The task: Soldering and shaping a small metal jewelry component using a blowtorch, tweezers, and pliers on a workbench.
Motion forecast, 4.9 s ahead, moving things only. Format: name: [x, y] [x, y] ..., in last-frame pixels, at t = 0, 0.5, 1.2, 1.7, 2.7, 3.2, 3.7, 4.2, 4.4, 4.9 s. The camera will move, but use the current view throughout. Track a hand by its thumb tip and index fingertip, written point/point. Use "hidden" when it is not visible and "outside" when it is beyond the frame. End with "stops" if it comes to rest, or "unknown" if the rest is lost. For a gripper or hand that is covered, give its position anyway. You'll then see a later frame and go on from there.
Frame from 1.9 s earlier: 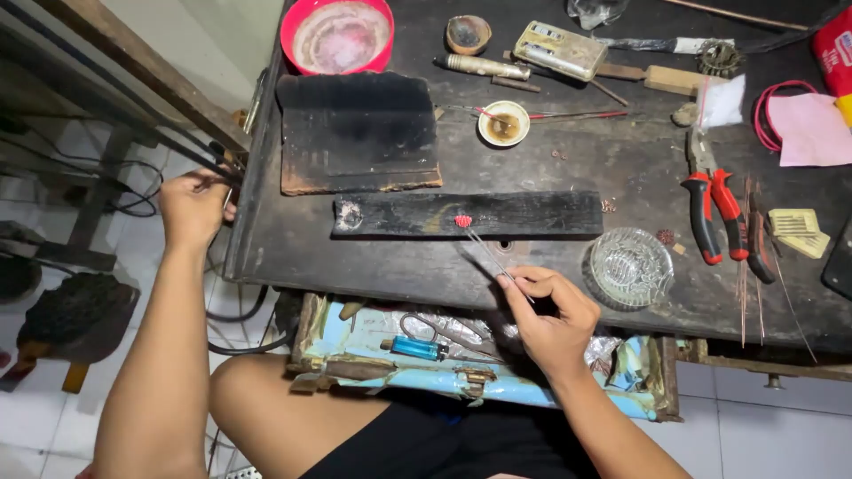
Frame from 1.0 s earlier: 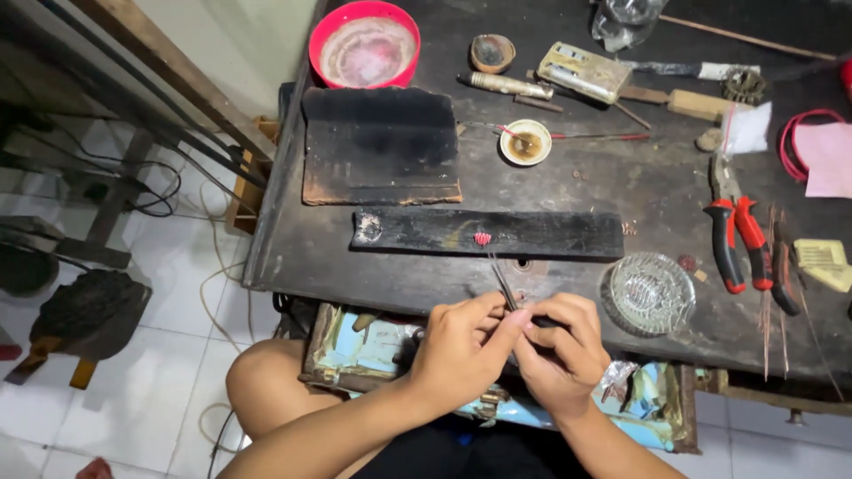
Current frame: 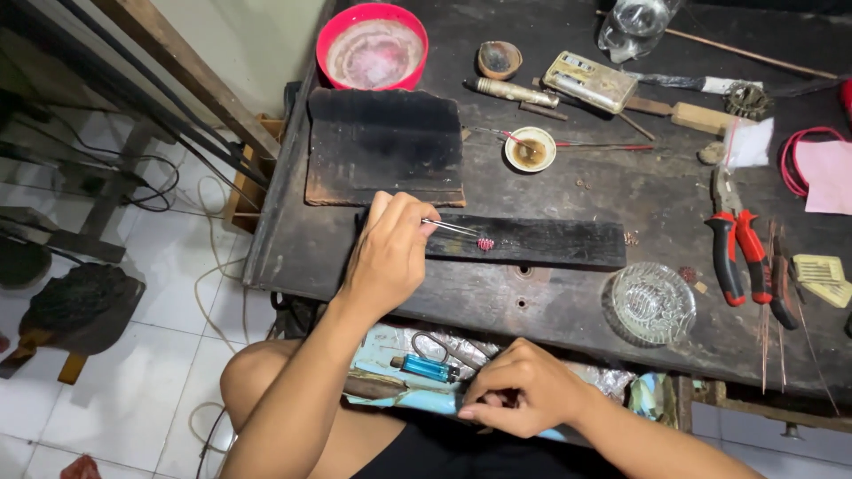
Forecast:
metal tweezers: [443, 225] [447, 227] [449, 231] [452, 232] [539, 280] [586, 299] [591, 310] [587, 313] [568, 294] [449, 219]
small beaded metal jewelry piece: [486, 243] [486, 244] [486, 247] [488, 243] [528, 233] [552, 257] [549, 266] [544, 266] [544, 245] [490, 228]
left hand: [427, 228]/[436, 219] [427, 226]/[436, 220] [422, 236]/[445, 219] [428, 234]/[441, 224] [561, 318]/[550, 319] [622, 337]/[615, 346] [627, 345]/[617, 354] [625, 346]/[612, 355] [596, 337]/[590, 344] [428, 223]/[435, 218]
right hand: [467, 413]/[475, 412] [463, 423]/[471, 418] [461, 422]/[472, 417] [459, 416]/[464, 411] [562, 318]/[554, 301] [624, 332]/[613, 320] [626, 339]/[617, 327] [622, 339]/[615, 330] [604, 329]/[591, 317] [482, 414]/[481, 417]

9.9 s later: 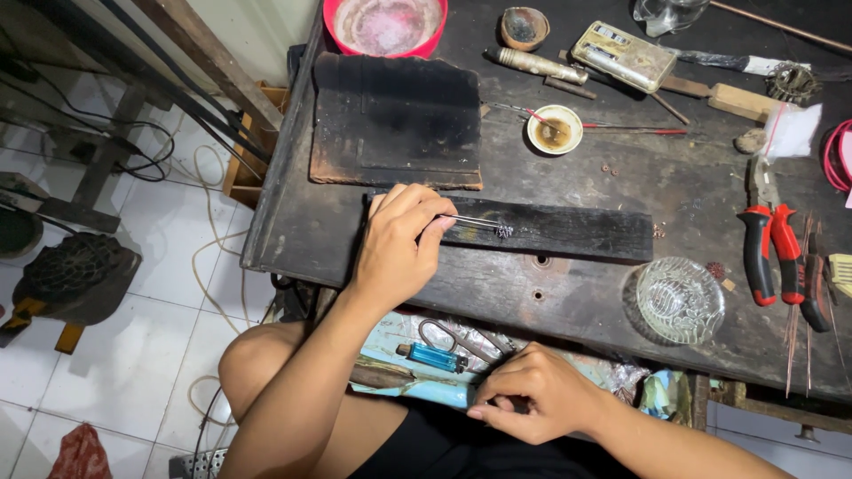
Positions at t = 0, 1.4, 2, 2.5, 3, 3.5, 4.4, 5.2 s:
metal tweezers: [465, 220] [466, 217] [464, 216] [465, 217] [465, 218] [465, 219] [465, 219] [443, 276]
round ribbed glass dish: [679, 301] [679, 301] [679, 301] [679, 301] [679, 301] [679, 301] [679, 301] [710, 294]
left hand: [446, 223]/[454, 217] [447, 222]/[457, 217] [443, 218]/[450, 211] [446, 220]/[453, 215] [445, 221]/[453, 216] [445, 221]/[453, 217] [445, 222]/[453, 217] [459, 281]/[455, 270]
right hand: [477, 413]/[485, 413] [477, 413]/[485, 414] [476, 412]/[484, 412] [477, 411]/[485, 412] [476, 412]/[484, 412] [477, 411]/[483, 411] [478, 412]/[484, 412] [659, 322]/[736, 269]

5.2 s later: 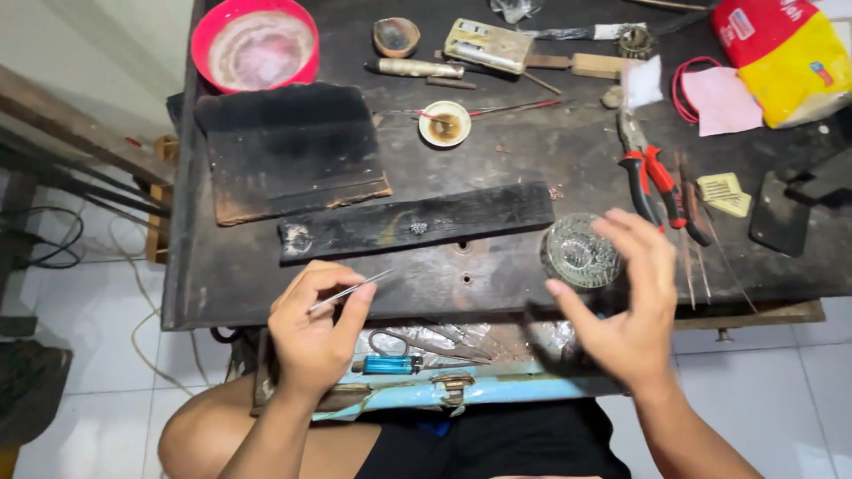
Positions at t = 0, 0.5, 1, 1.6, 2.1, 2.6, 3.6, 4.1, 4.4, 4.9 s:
metal tweezers: [349, 290] [392, 321] [407, 324] [411, 324] [411, 322] [410, 322] [362, 309] [323, 319] [321, 342] [367, 319]
round ribbed glass dish: [583, 251] [547, 274] [466, 300] [462, 299] [462, 299] [462, 300] [501, 300] [577, 272] stops
left hand: [367, 292]/[359, 282] [408, 319]/[400, 305] [416, 326]/[411, 314] [422, 328]/[419, 316] [422, 327]/[419, 315] [421, 326]/[418, 314] [370, 309]/[364, 303] [334, 317]/[330, 309] [321, 352]/[318, 348] [372, 348]/[380, 348]
right hand: [554, 286]/[599, 225] [523, 310]/[581, 227] [451, 344]/[499, 253] [447, 344]/[496, 256] [447, 343]/[495, 258] [446, 344]/[492, 259] [482, 341]/[540, 259] [557, 296]/[625, 243] [556, 294]/[624, 248] [555, 293]/[624, 252]

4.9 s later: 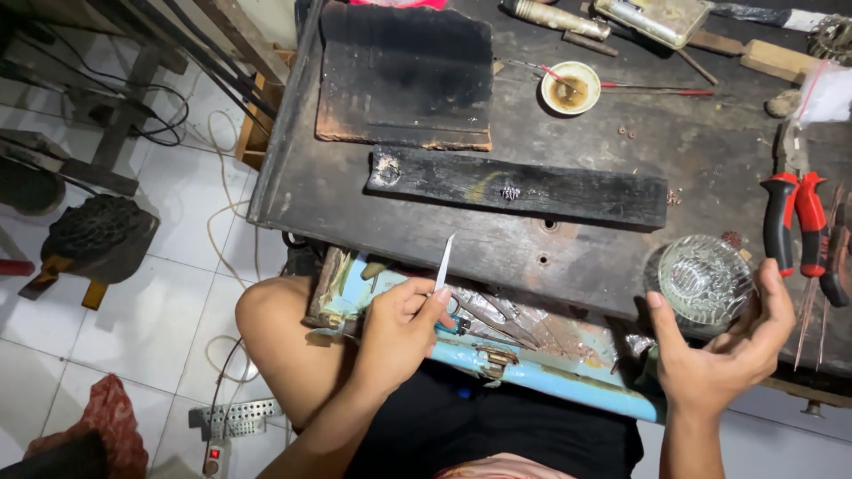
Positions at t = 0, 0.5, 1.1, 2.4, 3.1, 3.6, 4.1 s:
metal tweezers: [443, 269] [475, 261] [472, 260] [472, 254] [407, 225] [425, 235] [424, 252]
left hand: [442, 297]/[449, 300] [471, 293]/[484, 298] [469, 290]/[480, 298] [460, 291]/[474, 292] [414, 231]/[413, 221] [427, 246]/[435, 232] [434, 257]/[434, 246]
right hand: [656, 295]/[768, 270] [659, 293]/[762, 268] [661, 292]/[763, 267] [661, 293]/[763, 268] [683, 339]/[741, 324] [442, 395]/[452, 386] [444, 401]/[449, 386]

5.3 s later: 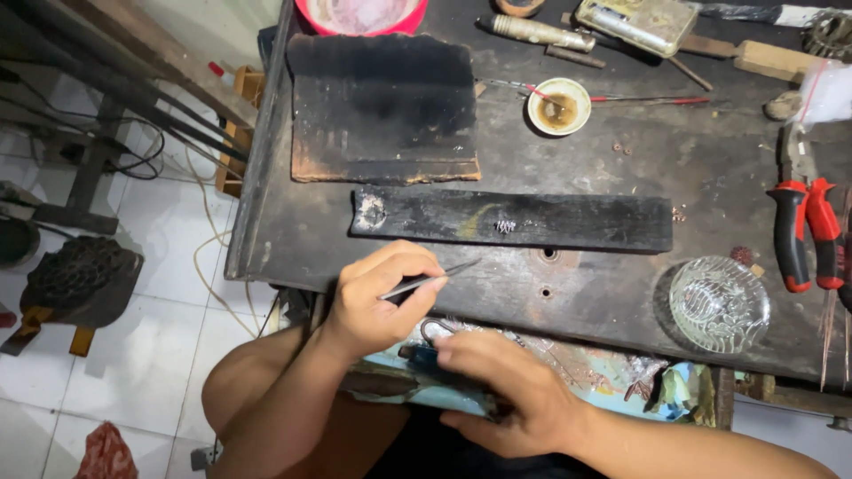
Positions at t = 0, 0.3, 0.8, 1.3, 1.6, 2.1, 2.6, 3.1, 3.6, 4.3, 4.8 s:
metal tweezers: [429, 278] [442, 245] [456, 244] stops
left hand: [435, 283]/[434, 273] [450, 249]/[452, 237] [466, 249]/[468, 237] stops
right hand: [452, 418]/[443, 359] [455, 390]/[471, 290] [451, 378]/[473, 268] stops

